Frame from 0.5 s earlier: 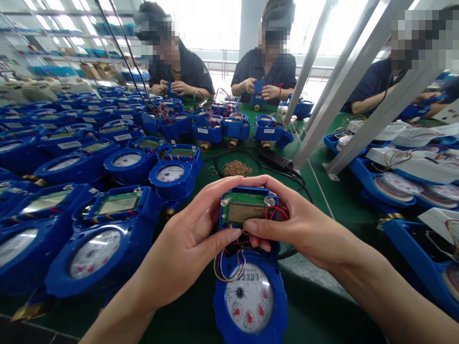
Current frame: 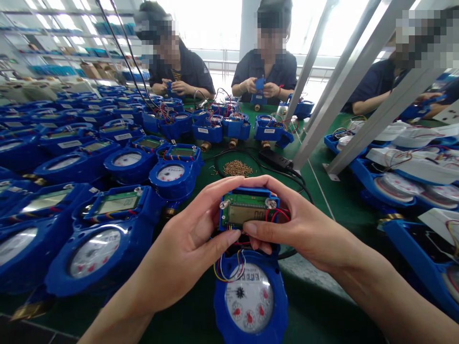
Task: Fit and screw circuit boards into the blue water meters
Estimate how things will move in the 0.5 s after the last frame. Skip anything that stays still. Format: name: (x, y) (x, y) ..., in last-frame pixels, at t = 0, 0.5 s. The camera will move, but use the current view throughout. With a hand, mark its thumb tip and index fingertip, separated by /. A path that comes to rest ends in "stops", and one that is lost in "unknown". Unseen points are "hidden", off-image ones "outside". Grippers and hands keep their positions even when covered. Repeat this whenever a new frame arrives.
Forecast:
left hand: (241, 226)/(244, 181) (246, 240)/(235, 175)

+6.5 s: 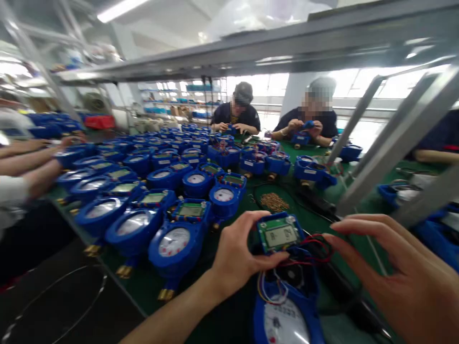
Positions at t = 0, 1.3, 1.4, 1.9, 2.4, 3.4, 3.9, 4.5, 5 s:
LCD circuit board in blue holder: (280, 234) (280, 242) (280, 241) (278, 239) (272, 232) (273, 233) (276, 240) (276, 240) (271, 235)
left hand: (286, 251)/(272, 217) (285, 251)/(270, 221) (285, 251)/(270, 221) (280, 247)/(269, 219) (277, 243)/(262, 216) (273, 241)/(262, 215) (275, 246)/(265, 220) (275, 248)/(267, 221) (273, 247)/(259, 218)

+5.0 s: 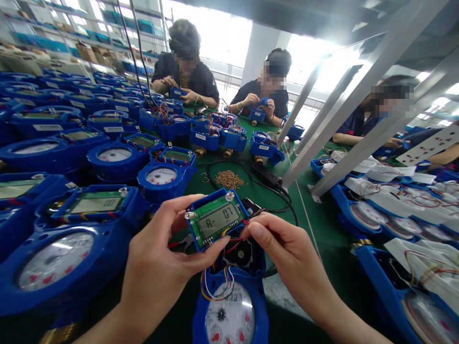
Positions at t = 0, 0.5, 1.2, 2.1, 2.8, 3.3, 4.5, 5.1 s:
LCD circuit board in blue holder: (217, 220) (216, 219) (219, 218) (220, 228) (219, 230) (222, 234) (225, 237) (223, 234)
left hand: (219, 231)/(203, 201) (223, 233)/(202, 201) (227, 227)/(208, 201) (222, 239)/(209, 202) (219, 243)/(205, 203) (221, 245)/(208, 204) (225, 249)/(211, 207) (221, 243)/(209, 206)
right hand: (247, 222)/(242, 242) (244, 226)/(246, 253) (251, 237)/(245, 231) (267, 223)/(264, 227) (276, 222)/(261, 223) (264, 221)/(263, 233) (259, 217)/(259, 232) (259, 221)/(255, 231)

